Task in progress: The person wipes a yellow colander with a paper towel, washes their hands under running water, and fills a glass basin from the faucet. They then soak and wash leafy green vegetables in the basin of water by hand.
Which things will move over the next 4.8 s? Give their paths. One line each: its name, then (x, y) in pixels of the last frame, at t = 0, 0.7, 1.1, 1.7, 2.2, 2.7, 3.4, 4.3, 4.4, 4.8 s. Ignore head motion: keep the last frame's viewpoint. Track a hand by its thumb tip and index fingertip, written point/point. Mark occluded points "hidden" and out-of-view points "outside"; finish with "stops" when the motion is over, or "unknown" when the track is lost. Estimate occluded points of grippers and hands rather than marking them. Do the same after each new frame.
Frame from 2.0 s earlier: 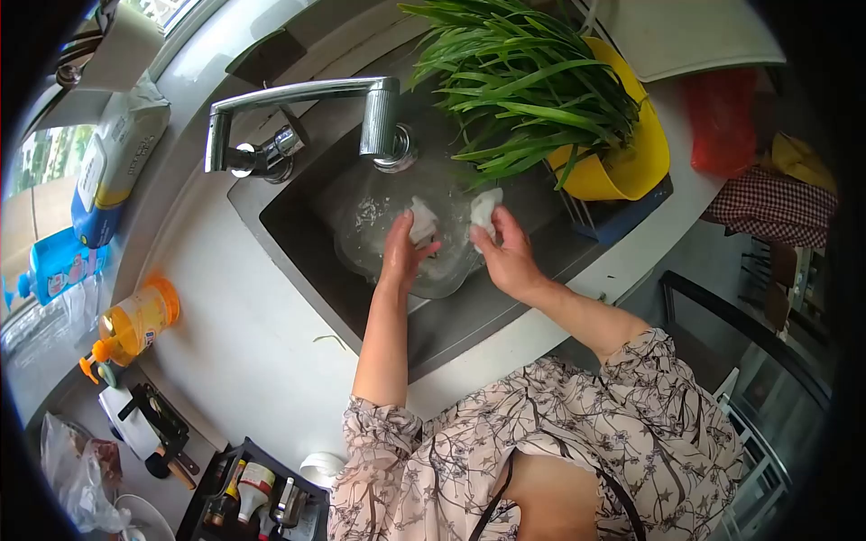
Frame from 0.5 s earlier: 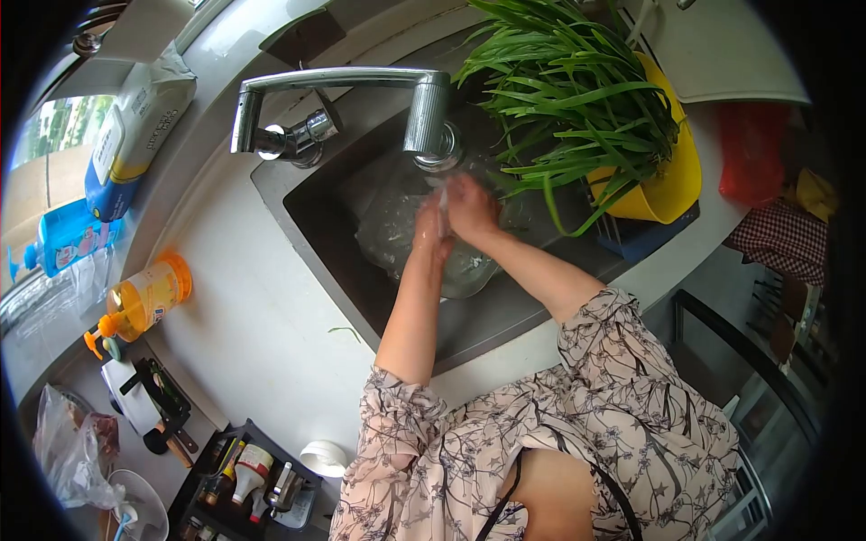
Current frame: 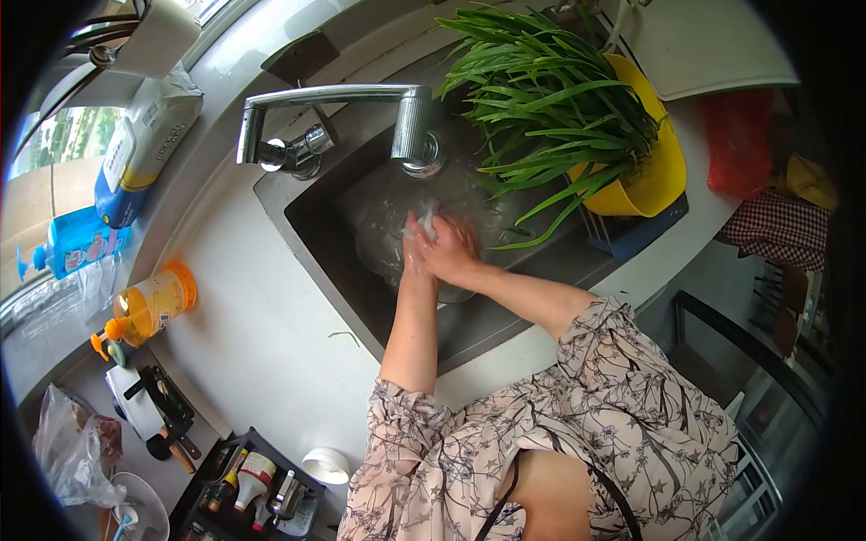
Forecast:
white paper towel: (428, 222) (458, 244) (480, 250) (522, 258) (565, 272) (531, 235) (560, 199) (614, 220) (580, 209) (584, 204)
yellow colander: (633, 143) (633, 143) (633, 143) (633, 143) (633, 143) (633, 143) (618, 157) (634, 188) (644, 192) (646, 191)
bunch of long green leafy vegetables: (558, 105) (558, 105) (558, 105) (558, 105) (558, 105) (558, 105) (577, 109) (600, 127) (605, 133) (606, 133)
left hand: (413, 211)/(445, 200) (443, 229)/(463, 216) (426, 228)/(441, 247) (504, 266)/(529, 242) (437, 296)/(436, 284) (542, 240)/(531, 217) (566, 194)/(550, 196) (614, 217)/(613, 218) (580, 210)/(573, 205) (582, 206)/(578, 198)
right hand: (418, 233)/(429, 229) (461, 193)/(486, 170) (475, 251)/(475, 241) (518, 274)/(524, 245) (563, 277)/(561, 261) (613, 259)/(618, 233) (621, 185)/(626, 181) (640, 210)/(646, 205) (642, 217)/(647, 210) (648, 219)/(652, 212)

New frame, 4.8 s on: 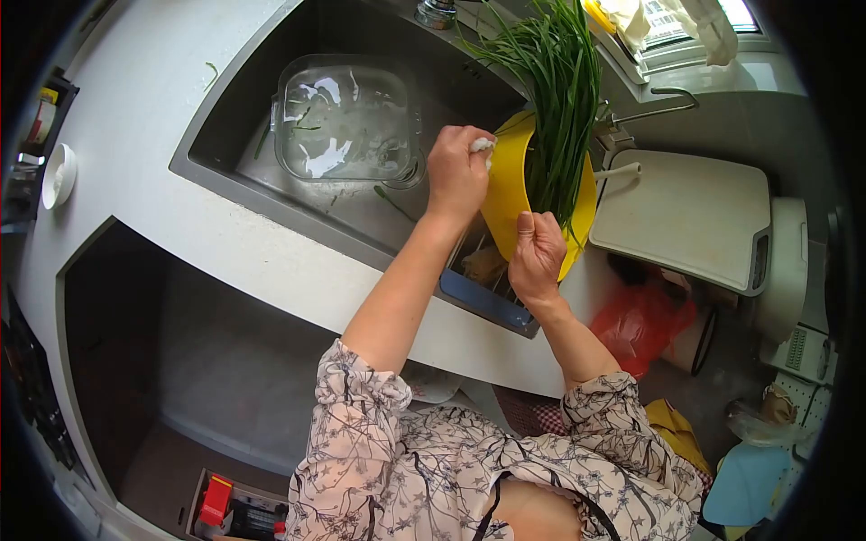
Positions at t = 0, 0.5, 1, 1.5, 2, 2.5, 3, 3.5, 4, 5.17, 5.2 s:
white paper towel: (483, 149) (502, 191) (499, 216) (477, 188) (496, 242) (517, 263) (485, 240) (480, 203) (492, 184) (474, 236) (481, 233)
bunch of long green leafy vegetables: (558, 97) (562, 103) (563, 104) (562, 101) (561, 100) (561, 99) (561, 93) (559, 88) (559, 93) (560, 119) (560, 119)
left hand: (481, 147)/(486, 138) (501, 195)/(504, 186) (498, 214)/(501, 208) (479, 187)/(476, 182) (501, 240)/(495, 238) (521, 264)/(518, 257) (492, 234)/(486, 231) (484, 201)/(478, 196) (489, 188)/(492, 180) (487, 241)/(473, 214) (493, 241)/(477, 214)
right hand: (522, 211)/(523, 231) (526, 209)/(527, 227) (527, 205)/(524, 224) (529, 200)/(513, 219) (527, 194)/(510, 217) (533, 194)/(513, 216) (537, 202)/(517, 217) (537, 200)/(516, 213) (529, 206)/(510, 219) (542, 274)/(548, 261) (544, 272)/(547, 263)

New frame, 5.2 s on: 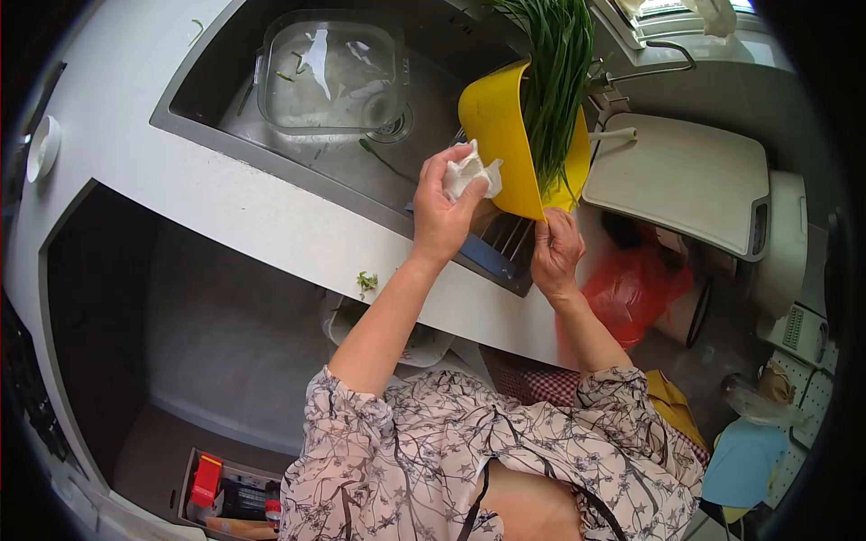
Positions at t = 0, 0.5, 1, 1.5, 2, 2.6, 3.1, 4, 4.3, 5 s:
white paper towel: (471, 173) (474, 191) (491, 182) (460, 167) (489, 176) (436, 120) (511, 110) (552, 102) (542, 119) (492, 159)
yellow colander: (524, 139) (504, 120) (507, 123) (507, 125) (509, 132) (504, 147) (529, 104) (555, 125) (563, 125) (561, 131)
bunch of long green leafy vegetables: (556, 70) (563, 71) (563, 73) (563, 75) (566, 79) (576, 67) (583, 56) (602, 71) (603, 67) (603, 78)
left hand: (484, 181)/(467, 153) (489, 195)/(478, 184) (493, 184)/(493, 175) (462, 165)/(459, 154) (481, 170)/(488, 159) (442, 127)/(449, 104) (502, 120)/(523, 102) (547, 107)/(560, 97) (530, 127)/(549, 112) (496, 166)/(501, 152)
right hand: (537, 220)/(540, 211) (516, 178)/(507, 184) (515, 178)/(506, 184) (510, 178)/(503, 184) (507, 197)/(506, 207) (482, 228)/(493, 223) (544, 126)/(520, 142) (582, 154)/(564, 174) (590, 149)/(574, 168) (586, 142)/(565, 161)

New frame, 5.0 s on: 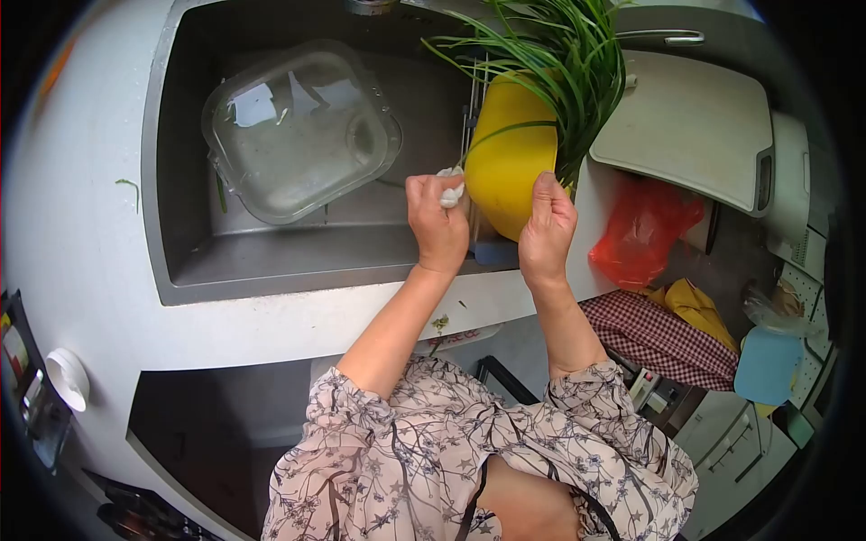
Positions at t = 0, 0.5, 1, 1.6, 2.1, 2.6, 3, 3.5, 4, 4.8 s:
white paper towel: (451, 189) (498, 202) (481, 204) (440, 217) (476, 198) (483, 195) (486, 182) (515, 113) (502, 100) (424, 159)
yellow colander: (518, 160) (510, 182) (507, 184) (503, 192) (506, 183) (504, 180) (510, 183) (506, 188) stops
bunch of long green leafy vegetables: (568, 70) (577, 83) (565, 78) (564, 92) (572, 84) (563, 86) (562, 86) (563, 87) (560, 84) (562, 119)
left hand: (457, 192)/(457, 181) (504, 204)/(505, 198) (483, 202)/(485, 198) (432, 214)/(422, 188) (505, 198)/(471, 178) (499, 188)/(481, 174) (502, 179)/(465, 138) (519, 117)/(484, 94) (508, 109)/(479, 90) (426, 151)/(407, 139)
right hand: (549, 172)/(526, 197) (537, 152)/(515, 184) (528, 144)/(515, 181) (515, 164)/(486, 174) (530, 173)/(501, 202) (526, 176)/(496, 203) (528, 178)/(488, 190) (529, 189)/(499, 214) (529, 186)/(498, 210) (522, 168)/(482, 186)

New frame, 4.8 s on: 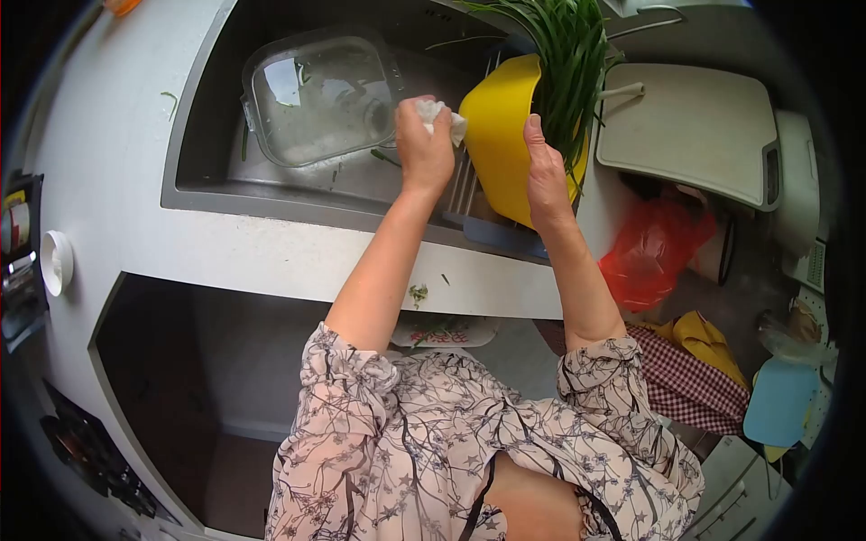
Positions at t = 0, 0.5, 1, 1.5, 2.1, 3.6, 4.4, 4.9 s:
white paper towel: (441, 120) (518, 137) (462, 135) (404, 111) hidden (430, 156) (566, 172) (589, 139)
yellow colander: (521, 139) (562, 158) (524, 136) (468, 120) (465, 110) (539, 153) (552, 180) (554, 182)
bunch of long green leafy vegetables: (567, 68) (590, 108) (552, 110) (534, 80) (578, 25) (629, 157) (642, 197) (641, 195)
left hand: (444, 111)/(427, 103) (570, 153)/(489, 108) (494, 124)/(481, 123) (457, 96)/(445, 90) (484, 64)/(476, 64) (428, 137)/(416, 116) (571, 182)/(573, 144) (592, 143)/(590, 118)
right hand: (534, 113)/(496, 136) (577, 280)/(572, 272) (569, 296)/(567, 292) (561, 297)/(557, 293) (548, 299)/(542, 291) (542, 200)/(530, 205) (545, 221)/(536, 226) (541, 224)/(535, 226)

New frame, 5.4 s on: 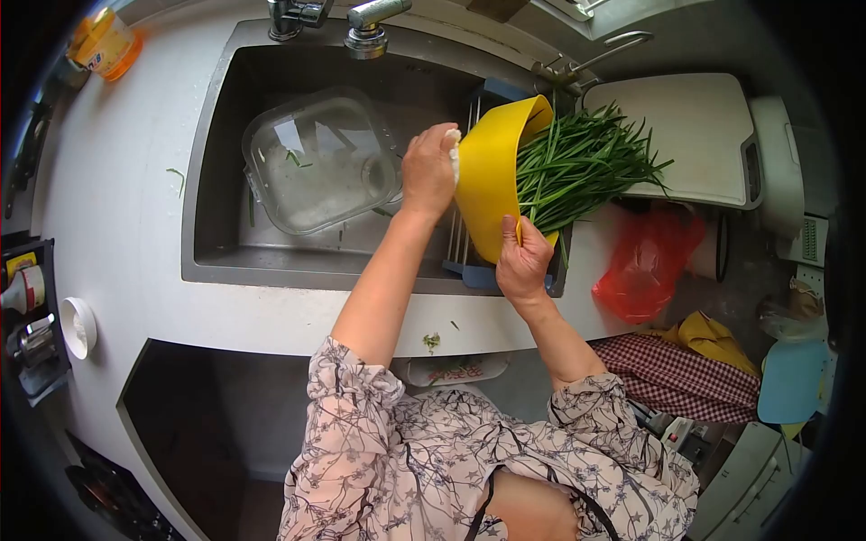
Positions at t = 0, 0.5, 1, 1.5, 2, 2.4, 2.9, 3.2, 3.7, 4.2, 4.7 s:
white paper towel: (453, 153) (490, 183) (506, 191) (510, 195) (537, 180) (529, 212) (442, 222) (468, 214) (456, 212) (310, 182) (339, 176)
yellow colander: (503, 179) (506, 173) (513, 171) (515, 174) (529, 174) (518, 176) (511, 185) (515, 191) (512, 184) (497, 186) (518, 172)
bunch of long green leafy vegetables: (582, 162) (586, 162) (592, 162) (595, 165) (600, 168) (598, 164) (590, 167) (590, 172) (593, 166) (580, 167) (592, 145)
left hand: (452, 143)/(449, 128) (494, 189)/(492, 172) (504, 192)/(509, 181) (507, 188)/(511, 181) (528, 183)/(532, 170) (525, 227)/(540, 220) (451, 223)/(443, 213) (469, 199)/(462, 196) (448, 196)/(442, 194) (305, 193)/(307, 177) (331, 188)/(340, 184)
right hand: (503, 218)/(508, 236) (508, 196)/(503, 204) (522, 190)/(513, 203) (523, 198)/(515, 212) (546, 214)/(519, 222) (556, 213)/(517, 223) (518, 201)/(501, 219) (522, 208)/(497, 225) (528, 202)/(501, 218) (509, 239)/(522, 223) (403, 251)/(418, 233)

